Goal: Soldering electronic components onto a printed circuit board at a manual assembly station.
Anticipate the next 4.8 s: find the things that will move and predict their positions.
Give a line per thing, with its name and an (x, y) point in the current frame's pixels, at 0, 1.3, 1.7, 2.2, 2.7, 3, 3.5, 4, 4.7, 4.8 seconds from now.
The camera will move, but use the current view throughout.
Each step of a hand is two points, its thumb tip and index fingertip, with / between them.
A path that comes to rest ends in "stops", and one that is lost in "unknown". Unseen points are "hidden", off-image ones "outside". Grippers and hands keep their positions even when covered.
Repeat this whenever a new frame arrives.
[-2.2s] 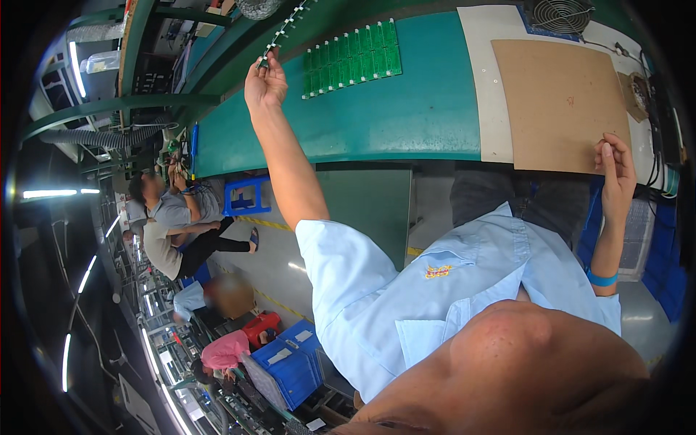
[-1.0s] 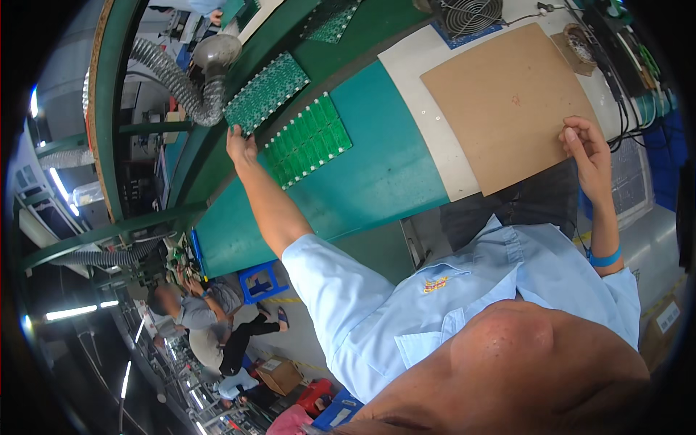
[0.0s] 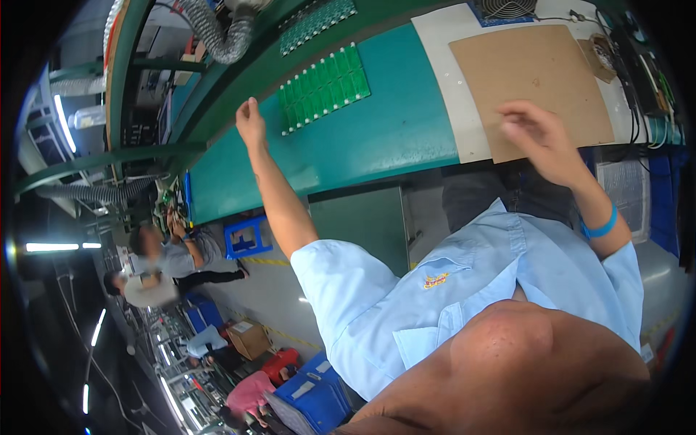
green circuit board panel: (323, 89) (316, 90) (329, 86) (438, 107) (462, 134) (460, 136) (395, 152) (375, 163) (406, 139) (405, 139)
brown fiberboard sheet: (533, 90) (533, 90) (533, 90) (533, 90) (533, 90) (533, 90) (533, 90) (534, 105) stops
left hand: (251, 100)/(248, 103) (265, 130)/(264, 122) (259, 142)/(266, 131) (353, 131)/(368, 115) (376, 146)/(395, 122) (378, 159)/(394, 129) (338, 199)/(340, 169) (329, 209)/(330, 183) (358, 160)/(366, 138) (359, 158)/(368, 139)
right hand: (509, 129)/(499, 111) (367, 74)/(359, 57) (388, 62)/(381, 42) (512, 79)/(505, 59) (539, 121)/(529, 93) (543, 127)/(533, 98) (557, 136)/(546, 105) (569, 145)/(559, 115) (554, 151)/(557, 126) (552, 152)/(556, 127)

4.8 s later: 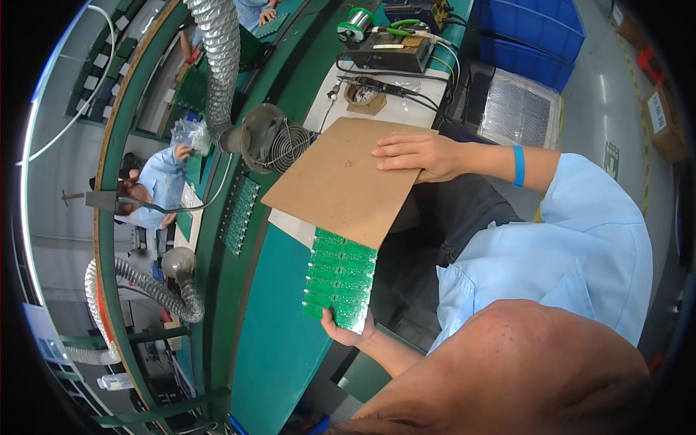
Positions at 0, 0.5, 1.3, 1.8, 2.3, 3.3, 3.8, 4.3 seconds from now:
right hand: (404, 176)/(382, 164) (403, 175)/(380, 165) (399, 178)/(378, 163) (407, 170)/(389, 156) stops

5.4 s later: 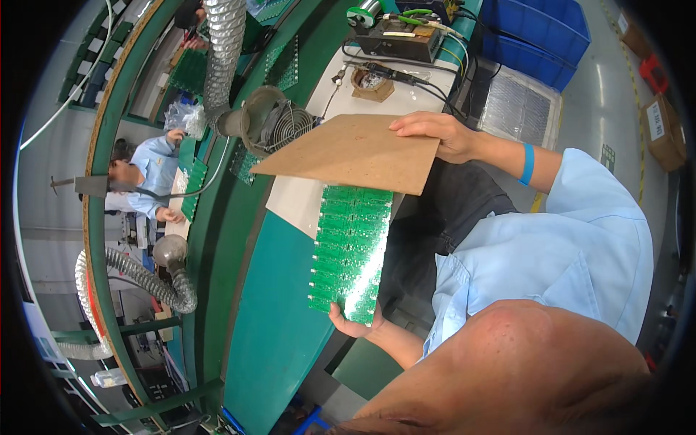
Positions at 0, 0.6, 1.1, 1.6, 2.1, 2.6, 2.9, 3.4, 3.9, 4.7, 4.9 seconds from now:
green circuit board panel: (351, 248) (351, 245) (351, 246) (350, 253) (348, 289) hidden hidden hidden hidden (317, 189) (344, 196)
brown fiberboard sheet: (357, 152) (370, 146) (363, 174) (357, 201) (342, 247) (343, 245) (343, 243) (339, 247) (314, 251) (315, 187) (342, 194)
left hand: (331, 304)/(324, 285) (335, 292)/(326, 268) (336, 284)/(329, 259) (328, 285)/(327, 259) (317, 305)/(317, 264) (322, 306)/(321, 268) (326, 304)/(323, 275) (319, 305)/(316, 275) (313, 308)/(310, 274) (376, 240)/(309, 216) (393, 228)/(334, 207)
right hand: (413, 147)/(398, 134) (408, 158)/(382, 146) unknown

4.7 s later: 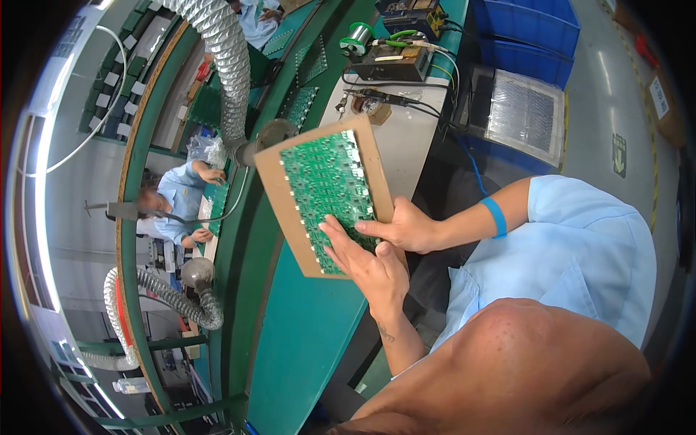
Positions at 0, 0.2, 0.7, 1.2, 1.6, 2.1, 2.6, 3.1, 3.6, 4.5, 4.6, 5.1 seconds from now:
green circuit board panel: (328, 202) (355, 208) (380, 207) (382, 212) (385, 215) (385, 212) (386, 214) (384, 213) (380, 215) stops
brown fiberboard sheet: (326, 200) (352, 206) (377, 211) (381, 214) (382, 217) (383, 215) (385, 217) (383, 214) (379, 217) (379, 216) (398, 229) (398, 229)
left hand: (381, 242)/(323, 227) (399, 232)/(346, 219) (426, 228)/(377, 211) (432, 235)/(384, 215) (425, 236)/(382, 219) (423, 233)/(381, 218) unknown
right hand: (362, 233)/(353, 225) (374, 227)/(365, 223) (400, 222)/(391, 217) (415, 242)/(410, 241) (427, 258)/(426, 261) (432, 250)/(428, 257) (433, 248)/(430, 254) (427, 253)/(428, 260) (415, 254)/(426, 263) (426, 202)/(430, 212) (421, 156)/(413, 163) (432, 182)/(418, 176)

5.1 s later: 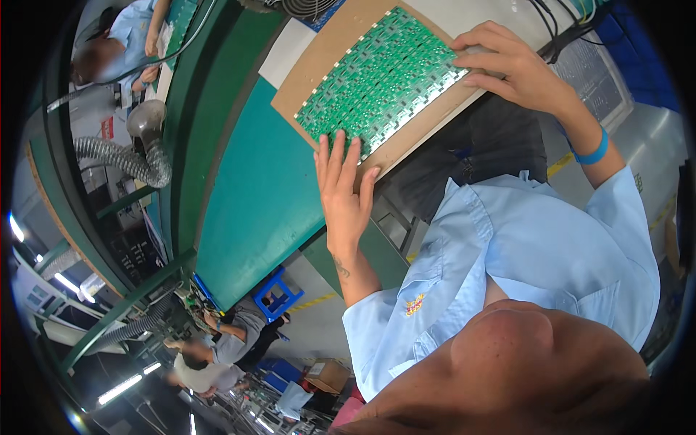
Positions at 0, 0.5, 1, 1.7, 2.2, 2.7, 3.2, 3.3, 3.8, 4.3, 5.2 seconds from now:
black soldering iron with solder feed tube: outside outside outside outside outside (570, 25) (574, 47) (569, 41) (559, 63) (556, 106) (540, 104)
left hand: (377, 168)/(359, 138) (368, 160)/(364, 139) (358, 150)/(355, 130) (359, 152)/(356, 134) (372, 152)/(358, 126) (461, 168)/(453, 133) (448, 164)/(439, 133) (454, 163)/(446, 131) (457, 169)/(446, 135) (447, 104)/(438, 72) (445, 91)/(443, 73)
right hand: (472, 81)/(459, 63) (475, 73)/(465, 60) (461, 63)/(452, 51) (458, 72)/(449, 60) (514, 53)/(499, 28) (576, 30)/(560, 14) (570, 51)/(569, 23) (566, 46)/(567, 25) (556, 57)/(555, 36) (547, 121)/(549, 90) (528, 138)/(514, 111)

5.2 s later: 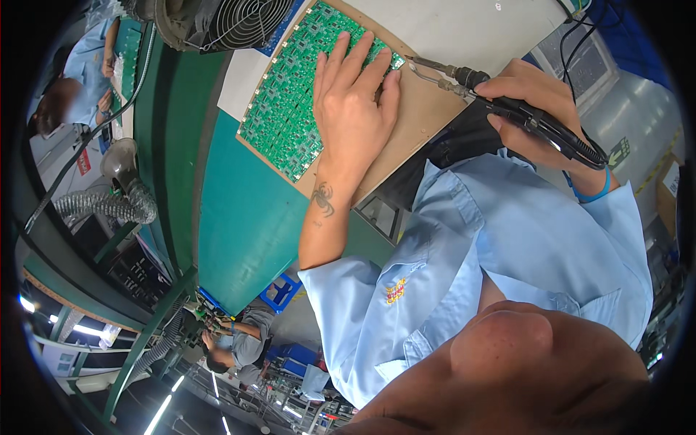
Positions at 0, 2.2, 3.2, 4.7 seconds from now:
black soldering iron with solder feed tube: (502, 103) (504, 98) (530, 11) (488, 123)
left hand: (395, 76)/(390, 55) (397, 75)/(393, 55) (399, 74)/(396, 55) (386, 85)/(376, 66)
right hand: (499, 120)/(478, 94) (501, 117)/(477, 88) outside (481, 134)/(457, 102)

